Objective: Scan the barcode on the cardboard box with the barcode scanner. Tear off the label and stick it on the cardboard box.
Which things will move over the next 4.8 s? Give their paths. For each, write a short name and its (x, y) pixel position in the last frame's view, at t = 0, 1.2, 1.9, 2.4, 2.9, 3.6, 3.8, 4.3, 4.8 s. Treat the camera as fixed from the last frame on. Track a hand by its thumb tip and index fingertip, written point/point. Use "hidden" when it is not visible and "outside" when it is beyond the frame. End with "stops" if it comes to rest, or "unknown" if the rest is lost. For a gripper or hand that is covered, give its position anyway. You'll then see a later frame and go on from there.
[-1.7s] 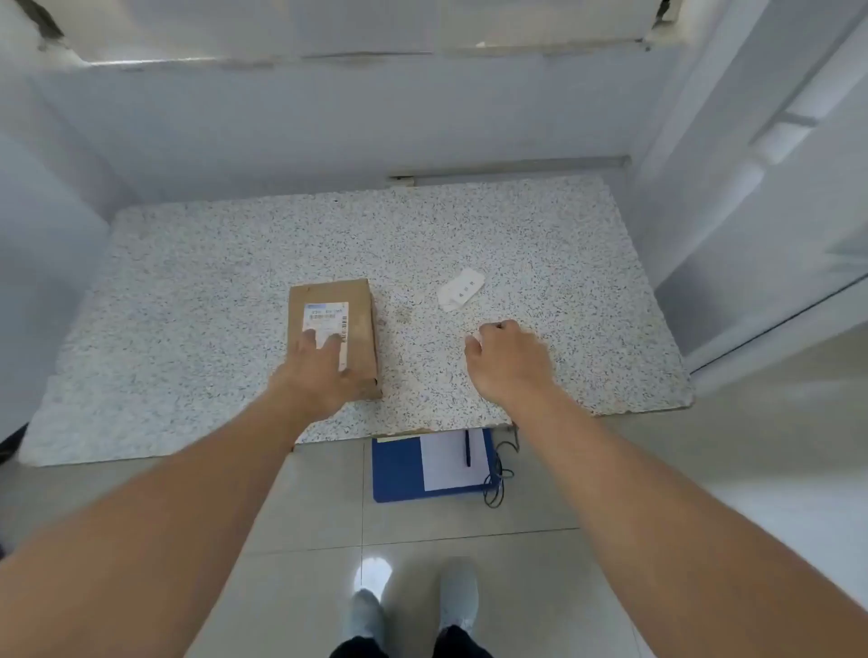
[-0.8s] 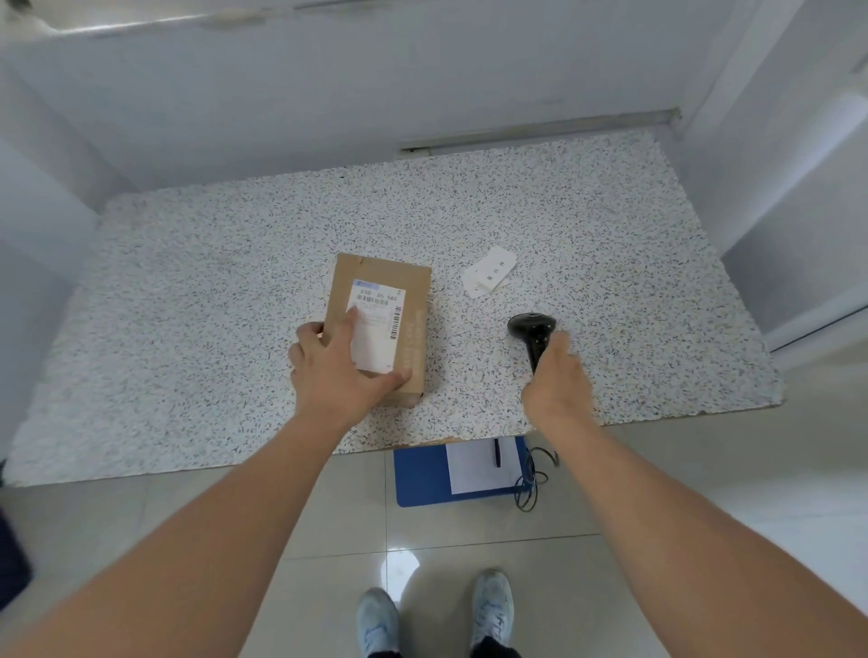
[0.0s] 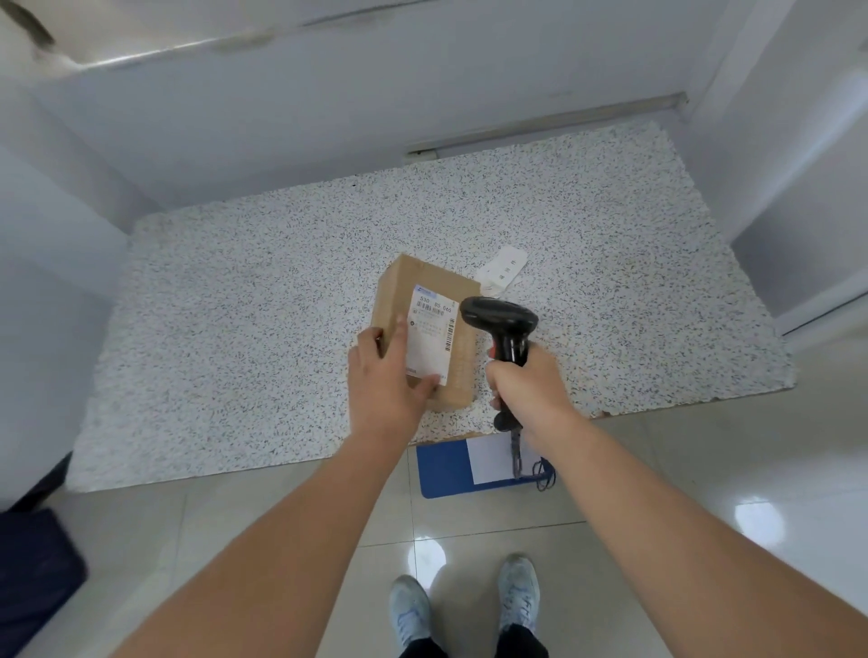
cardboard box: (427, 332) (402, 339) (404, 346) stops
black barcode scanner: (507, 342) (538, 322) (548, 317) (528, 322) stops
small white label sticker: (505, 269) (505, 269) (505, 269) (505, 269) (497, 266) (501, 258) (484, 252) (446, 204) (378, 186)
left hand: (433, 374)/(394, 313) (404, 369)/(364, 332) (432, 328)/(409, 293) (467, 272)/(459, 242) (473, 281)/(462, 258) (472, 254)/(468, 259) (477, 233)/(476, 249) (422, 216)/(420, 235) (367, 177)/(367, 204)
right hand: (495, 376)/(487, 358) (533, 355)/(547, 339) (535, 349)/(556, 347) (526, 269)/(528, 274) (516, 281)/(510, 279) (495, 247)/(497, 251) (487, 251)/(489, 248) (441, 243)/(451, 227) (394, 201)/(391, 197)

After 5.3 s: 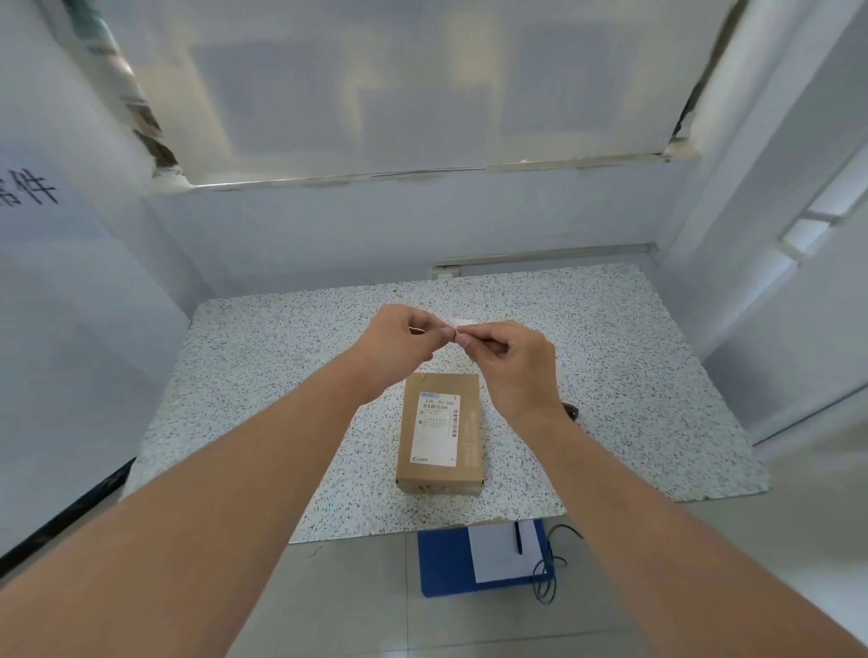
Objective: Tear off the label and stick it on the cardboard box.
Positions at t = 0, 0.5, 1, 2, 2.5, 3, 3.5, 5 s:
small white label sticker: (458, 326) (460, 345) (469, 349) (464, 364) (458, 385) (458, 386) (459, 386) (443, 381)
left hand: (454, 329)/(457, 337) (463, 348)/(459, 354) (461, 341)/(458, 352) (374, 402)/(369, 412) (410, 394)/(409, 406) (449, 380)/(445, 391) (447, 388)/(444, 394) (432, 376)/(424, 380)
right hand: (460, 339)/(462, 330) (464, 351)/(469, 344) (474, 341)/(472, 346) (484, 355)/(481, 360) (472, 379)/(474, 385) (459, 384)/(465, 391) (470, 384)/(477, 379) (459, 378)/(462, 380)

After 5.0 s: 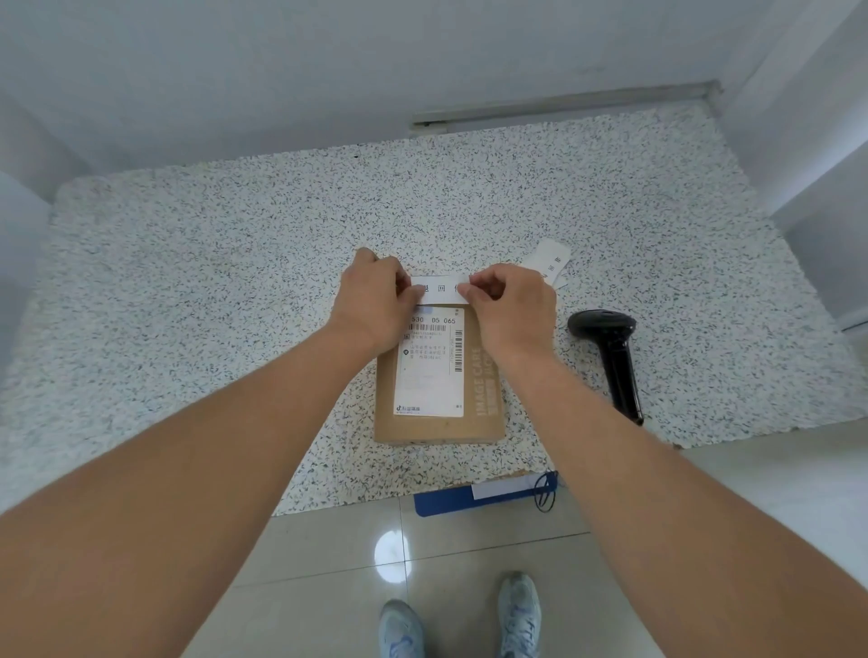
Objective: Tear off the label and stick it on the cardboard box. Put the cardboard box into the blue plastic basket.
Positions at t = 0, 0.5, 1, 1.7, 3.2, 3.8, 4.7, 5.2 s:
cardboard box: (439, 361) (439, 361) (439, 361) (439, 361) (437, 358) (437, 359) outside hidden
left hand: (420, 282)/(408, 288) (420, 285)/(408, 287) (417, 283)/(407, 292) (420, 273)/(382, 265) (422, 378)/(411, 332) (427, 417)/(412, 360) unknown
right hand: (463, 282)/(468, 285) (463, 283)/(466, 283) (464, 284)/(476, 287) (444, 270)/(475, 269) (471, 363)/(471, 330) (451, 419)/(468, 359) unknown

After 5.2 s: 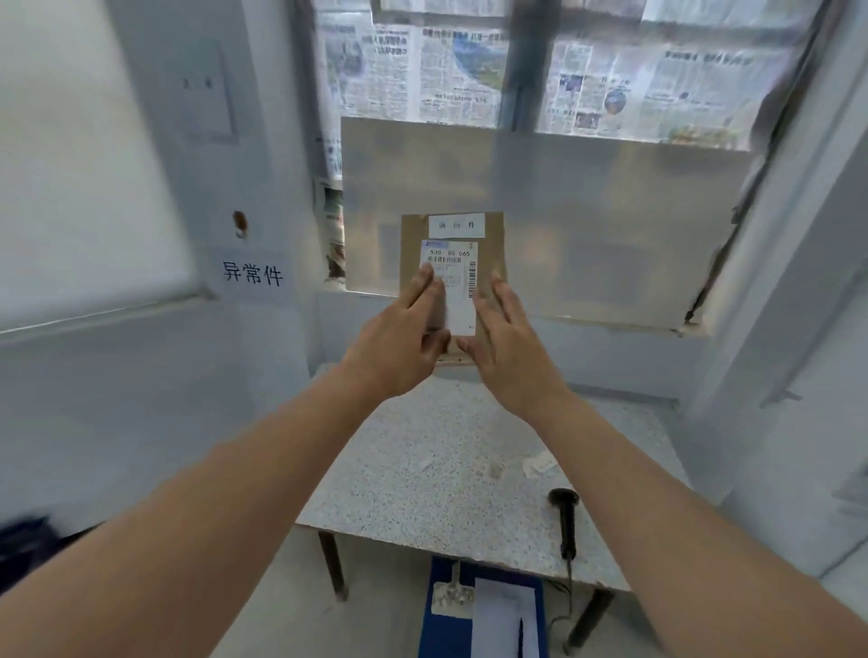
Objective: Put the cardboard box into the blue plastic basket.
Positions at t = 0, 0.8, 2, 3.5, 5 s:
cardboard box: (452, 285) outside outside outside outside
small white label sticker: (457, 225) outside outside outside outside
left hand: (447, 334)/(435, 275) outside outside outside outside
right hand: (461, 337)/(481, 288) outside/(1, 309) outside outside outside

